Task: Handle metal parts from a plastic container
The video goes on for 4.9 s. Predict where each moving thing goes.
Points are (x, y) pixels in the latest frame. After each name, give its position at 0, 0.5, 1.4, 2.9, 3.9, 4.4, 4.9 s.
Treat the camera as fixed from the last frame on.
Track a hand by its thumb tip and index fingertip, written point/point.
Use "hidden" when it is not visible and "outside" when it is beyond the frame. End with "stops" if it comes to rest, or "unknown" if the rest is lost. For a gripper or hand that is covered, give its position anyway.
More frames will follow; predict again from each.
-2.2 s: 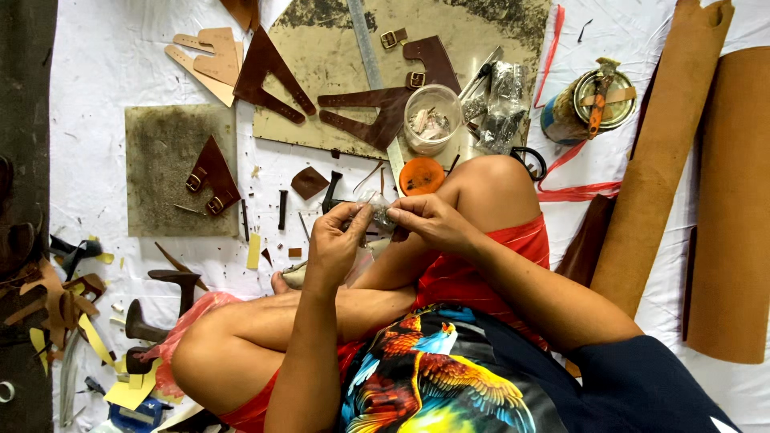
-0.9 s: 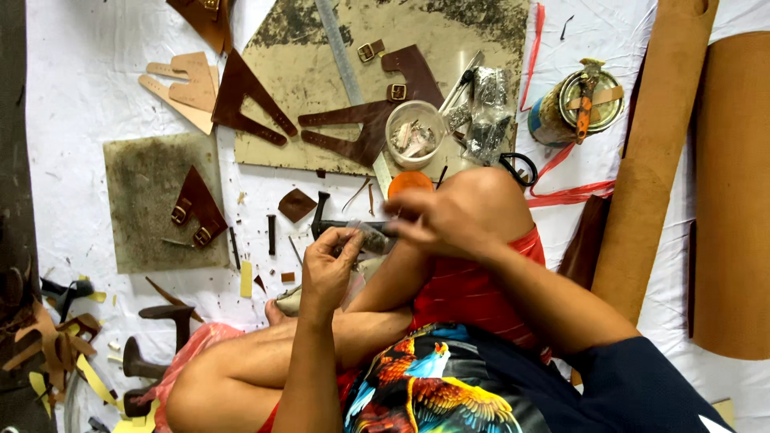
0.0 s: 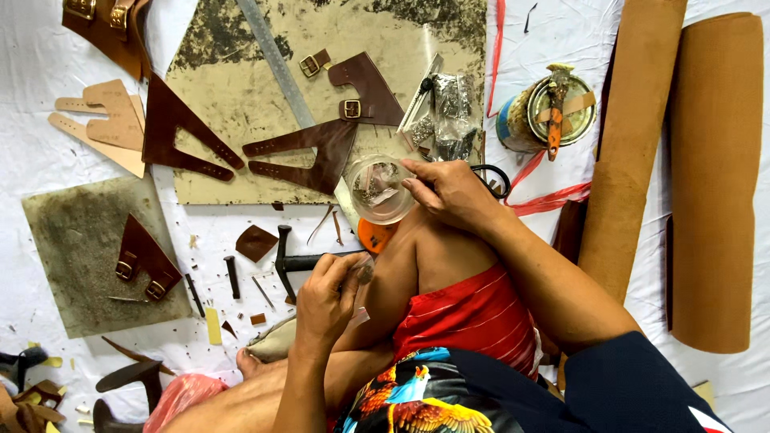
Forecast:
small zip bag of metal rivets: (361, 274) (365, 269) (365, 269) (391, 221) (393, 217) (380, 199) (377, 198)
left hand: (361, 270)/(364, 258) (361, 271)/(366, 261) (364, 270)/(366, 262) (384, 217)/(380, 191) (407, 230)/(402, 212) (397, 234)/(395, 223) (398, 231)/(392, 220)
right hand: (408, 182)/(397, 163) (405, 192)/(396, 169) (405, 198)/(396, 174) (407, 204)/(397, 180) (406, 204)/(402, 184) (406, 202)/(401, 181) (404, 202)/(400, 178)

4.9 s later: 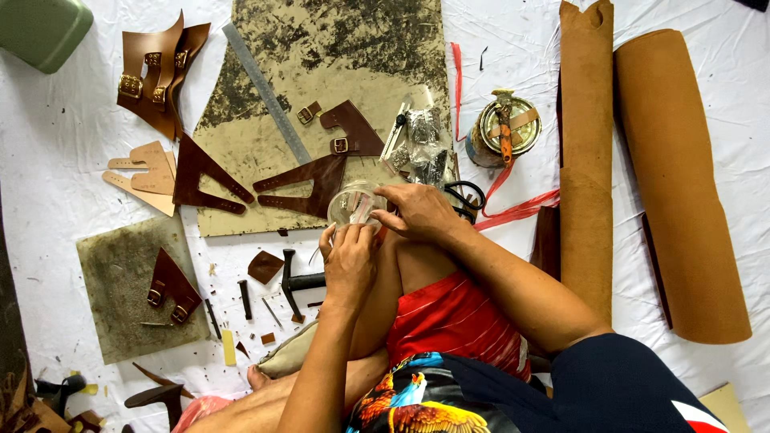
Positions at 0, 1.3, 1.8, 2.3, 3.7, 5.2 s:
clear round plastic container: (355, 208) (352, 197) (358, 194) (358, 193) (356, 199) (356, 199)
clear bag of dull metal rivets: (422, 126) (422, 126) (424, 124) (427, 130) (332, 298) (358, 321)
left hand: (379, 240)/(374, 231) (377, 233)/(371, 211) (377, 233)/(372, 211) (353, 196)/(338, 178) (308, 307)/(328, 290) (337, 316)/(351, 309)
right hand: (377, 211)/(374, 193) (419, 170)/(425, 128) (427, 139)/(424, 136) (434, 125)/(437, 132) (355, 289)/(354, 266) (372, 326)/(373, 322)

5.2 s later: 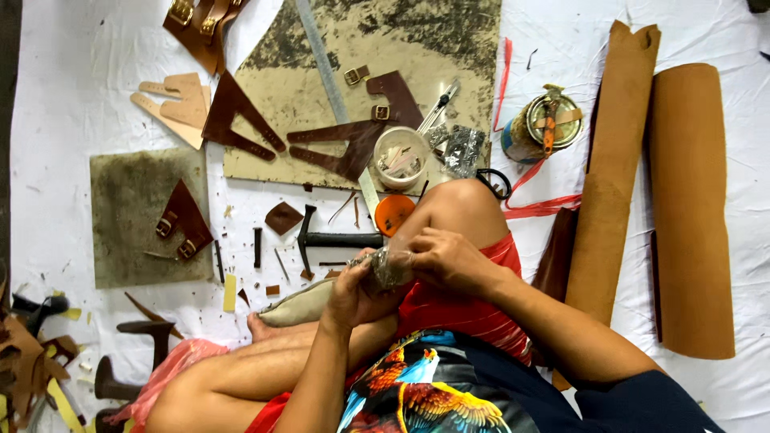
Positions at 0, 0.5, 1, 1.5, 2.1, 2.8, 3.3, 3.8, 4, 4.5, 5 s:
clear bag of dull metal rivets: (390, 267) (381, 259) (374, 258) (375, 257) (375, 257) (378, 256) (378, 257) (379, 259) (378, 259) (374, 258) (380, 253)
left hand: (371, 258)/(384, 255) (364, 252)/(378, 246) (351, 256)/(362, 255) (350, 256)/(357, 257) (352, 254)/(358, 257) (353, 254)/(362, 255) (355, 252)/(365, 253) (355, 252)/(365, 252) (355, 255)/(367, 251) (352, 254)/(368, 252) (348, 255)/(365, 254)
right hand: (407, 271)/(408, 268) (402, 259)/(398, 256) (393, 258)/(390, 252) (415, 229)/(410, 221) (423, 229)/(407, 209) (419, 227)/(408, 213) (429, 208)/(409, 207) (447, 194)/(408, 206) (444, 197)/(408, 207) (414, 227)/(406, 212) (409, 236)/(404, 230)

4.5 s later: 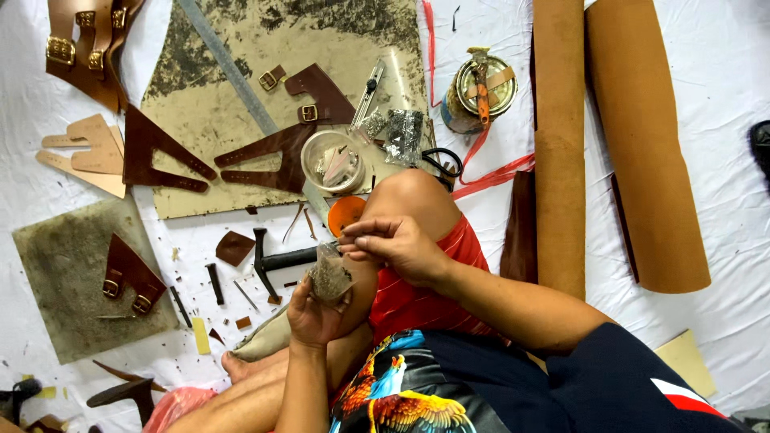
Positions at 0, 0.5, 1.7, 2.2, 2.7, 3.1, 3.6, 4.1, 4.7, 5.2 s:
clear bag of dull metal rivets: (330, 277) (329, 277) (330, 277) (330, 272) (332, 279) (327, 277) (325, 279) (301, 198) (325, 160) (339, 152)
left hand: (305, 278)/(322, 272) (303, 279)/(320, 275) (307, 280)/(322, 268) (307, 276)/(324, 264) (314, 281)/(326, 274) (304, 283)/(313, 281) (302, 283)/(313, 273) (306, 281)/(330, 244) (314, 254)/(333, 232) (353, 178)/(333, 141)
right hand: (357, 243)/(346, 227) (344, 262)/(337, 257) (342, 287)/(339, 278) (343, 297)/(335, 239) (331, 283)/(341, 275) (342, 272)/(341, 269) (329, 298)/(333, 260) (321, 201)/(307, 197) (333, 175)/(339, 173) (394, 142)/(406, 94)

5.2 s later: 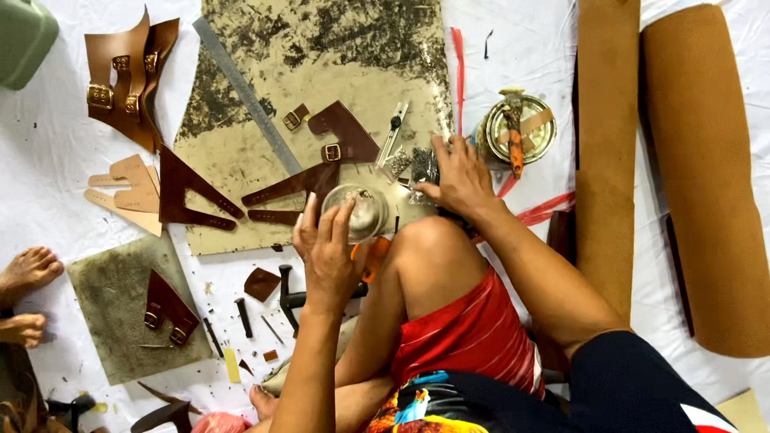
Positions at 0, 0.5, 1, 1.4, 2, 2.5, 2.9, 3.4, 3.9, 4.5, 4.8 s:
clear round plastic container: (356, 213) (359, 222) (348, 221) (342, 215) (354, 207) (342, 235) (348, 220) (339, 222) (343, 212) (337, 218) (333, 231)
clear bag of shiny dark metal parts: (423, 170) (425, 164) (348, 227) (340, 209) (349, 203) stops
left hand: (375, 238)/(353, 204) (370, 245)/(366, 239) (365, 241)/(354, 242) (330, 260)/(315, 241) (353, 301)/(347, 292) (358, 304)/(352, 295) (353, 312)/(348, 301) (318, 384)/(307, 356) (318, 353)/(302, 336) (312, 360)/(298, 338) (313, 359)/(301, 336)
right hand: (419, 189)/(433, 140) (422, 170)/(424, 132) (341, 225)/(341, 207) (352, 243)/(345, 225) (346, 263)/(353, 256) (344, 255)/(352, 231) (350, 244)/(357, 231) (334, 213)/(332, 206) (345, 213)/(348, 206) (340, 201)/(341, 195) (329, 211)/(328, 206)

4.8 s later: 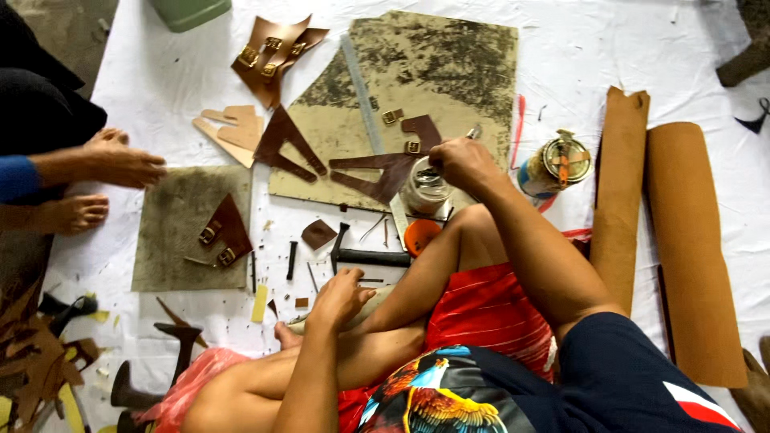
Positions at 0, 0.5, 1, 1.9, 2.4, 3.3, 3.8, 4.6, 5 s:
clear bag of dull metal rivets: hidden hidden (440, 172) (342, 234) (353, 243) (350, 245) (334, 240) (330, 240) (316, 241)
left hand: (372, 293)/(361, 275) (374, 292)/(364, 275) (381, 287)/(373, 267) (331, 244)/(337, 230) (340, 244)/(347, 237) (340, 244)/(345, 237) (319, 242)/(329, 232) (310, 245)/(319, 235) (299, 249)/(309, 238)
right hand: (434, 167)/(431, 166) (433, 190)/(436, 191) (445, 161)/(446, 158) (374, 226)/(372, 211) (375, 253)/(352, 235) (362, 242)/(370, 239) (349, 230)/(345, 229) (368, 209)/(363, 202) (372, 205)/(365, 196)

